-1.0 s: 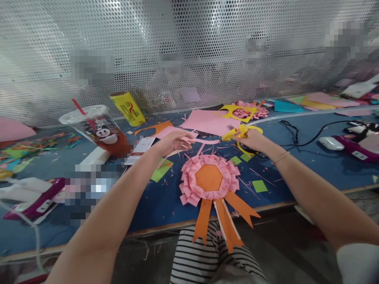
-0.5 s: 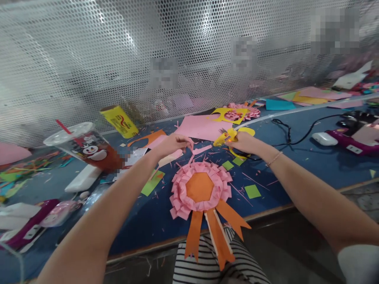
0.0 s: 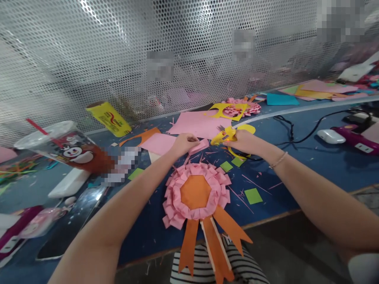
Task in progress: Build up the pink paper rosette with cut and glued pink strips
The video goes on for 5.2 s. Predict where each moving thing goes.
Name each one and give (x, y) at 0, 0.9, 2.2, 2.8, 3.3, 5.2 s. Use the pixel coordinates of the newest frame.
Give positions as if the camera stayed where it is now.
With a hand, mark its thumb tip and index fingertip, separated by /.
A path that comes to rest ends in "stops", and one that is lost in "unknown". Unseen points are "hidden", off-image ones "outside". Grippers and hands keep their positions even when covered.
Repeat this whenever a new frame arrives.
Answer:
yellow hot glue gun: (225, 136) (225, 136) (220, 135) (219, 135) (222, 135) (290, 116)
pink paper strip: (200, 145) (201, 146) (202, 147) (201, 147) (202, 146) (191, 119)
left hand: (201, 144)/(199, 144) (201, 145)/(201, 145) (205, 147)/(201, 149) (206, 148)/(202, 150) (206, 146)/(201, 149) (191, 128)/(186, 128)
right hand: (223, 142)/(232, 143) (225, 143)/(230, 141) (220, 142)/(225, 140) (219, 142)/(225, 141) (221, 143)/(228, 141) (213, 136)/(213, 139)

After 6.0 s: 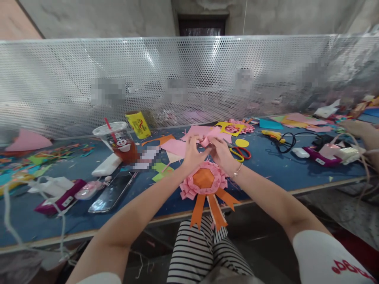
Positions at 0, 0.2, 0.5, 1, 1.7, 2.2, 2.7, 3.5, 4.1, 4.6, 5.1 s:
pink and orange paper rosette: (204, 178) (204, 178) (204, 179) (208, 183) (211, 184) (208, 182) (197, 138) (196, 135) (200, 136) (197, 136) (196, 136)
pink paper strip: (205, 141) (210, 144) (212, 150) (210, 149) (211, 147) (228, 133) (253, 154) hidden hidden hidden hidden
left hand: (208, 148)/(203, 141) (196, 152)/(192, 148) (200, 167)/(193, 167) (204, 174)/(201, 160) (204, 169)/(205, 161) (199, 170)/(203, 162) (182, 144)/(182, 136) (185, 143)/(183, 138) (191, 145)/(188, 139) (188, 144)/(185, 139) (187, 145)/(183, 140)
right hand: (209, 138)/(210, 138) (209, 142)/(211, 142) (210, 148)/(215, 149) (211, 150)/(212, 151) (211, 149)/(213, 150) (226, 135)/(227, 133) (214, 144)/(212, 143) (202, 153)/(203, 149) (206, 149)/(205, 146) (207, 149)/(205, 147) (208, 153)/(210, 152)

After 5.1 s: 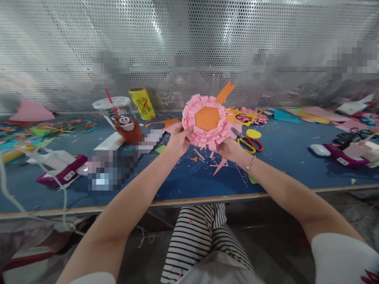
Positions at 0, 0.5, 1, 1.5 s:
right hand: (217, 140)/(219, 139) (215, 140)/(213, 133) (216, 140)/(215, 132) (220, 135)/(218, 134)

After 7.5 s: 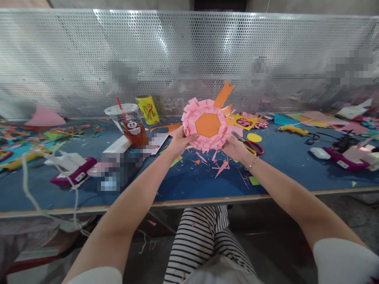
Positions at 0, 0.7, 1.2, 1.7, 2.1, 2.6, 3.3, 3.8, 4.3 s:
pink and orange paper rosette: (207, 125) (212, 135) (214, 130) (215, 130) (216, 127) (205, 121) (211, 125) (199, 112) (219, 126)
left hand: (199, 136)/(196, 126) (202, 142)/(201, 131) (193, 135)/(195, 127) (190, 132)/(194, 124) (204, 140)/(198, 131) (190, 129)/(186, 123) (195, 132)/(194, 126) (187, 126)/(185, 120) (202, 135)/(199, 130)
right hand: (225, 137)/(224, 139) (220, 148)/(223, 145) (221, 140)/(229, 140) (221, 140)/(225, 140) (220, 140)/(222, 140) (238, 126)/(228, 128) (230, 133)/(230, 130) (238, 130)/(224, 130) unknown

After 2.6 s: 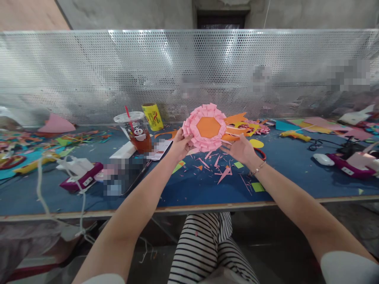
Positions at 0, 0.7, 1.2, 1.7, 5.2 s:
pink and orange paper rosette: (208, 128) (214, 132) (202, 119) (221, 132) (216, 148)
left hand: (194, 136)/(189, 130) (198, 138)/(197, 133) (191, 132)/(189, 127) (205, 141)/(202, 136) (218, 161)/(220, 164)
right hand: (240, 132)/(230, 134) (232, 139)/(232, 136) (240, 137)/(226, 137) unknown

